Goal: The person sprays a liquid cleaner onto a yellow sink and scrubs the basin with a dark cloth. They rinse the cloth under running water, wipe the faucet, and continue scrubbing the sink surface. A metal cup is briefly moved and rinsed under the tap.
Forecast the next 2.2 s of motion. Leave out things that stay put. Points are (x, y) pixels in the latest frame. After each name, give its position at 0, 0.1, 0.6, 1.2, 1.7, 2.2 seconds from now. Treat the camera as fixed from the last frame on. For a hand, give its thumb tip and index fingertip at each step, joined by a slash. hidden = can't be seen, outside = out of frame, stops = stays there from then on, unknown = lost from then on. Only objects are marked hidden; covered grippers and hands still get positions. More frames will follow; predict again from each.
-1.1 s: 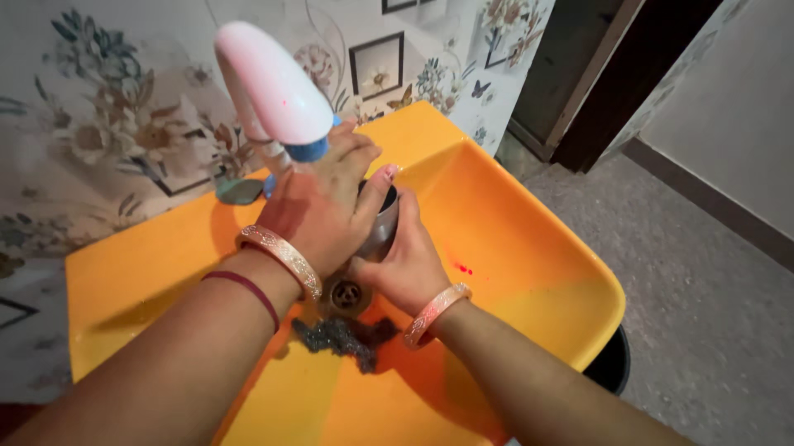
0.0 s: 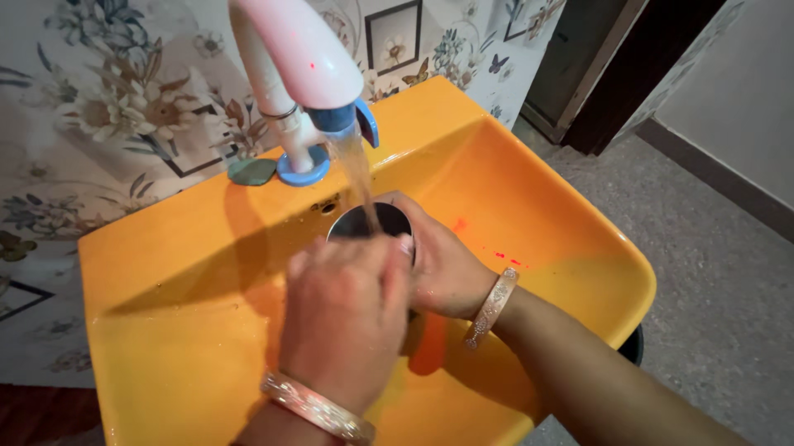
metal cup: (371, 235) (392, 240) (362, 254) (367, 268) (365, 271) (361, 275)
left hand: (403, 248)/(395, 259) (384, 221)/(375, 226) (332, 185)/(355, 137) (361, 156)/(340, 119) (366, 155)/(345, 113) (357, 149)/(342, 102)
right hand: (371, 280)/(362, 214) (368, 291)/(360, 215) (359, 309)/(349, 227) (372, 326)/(345, 251) stops

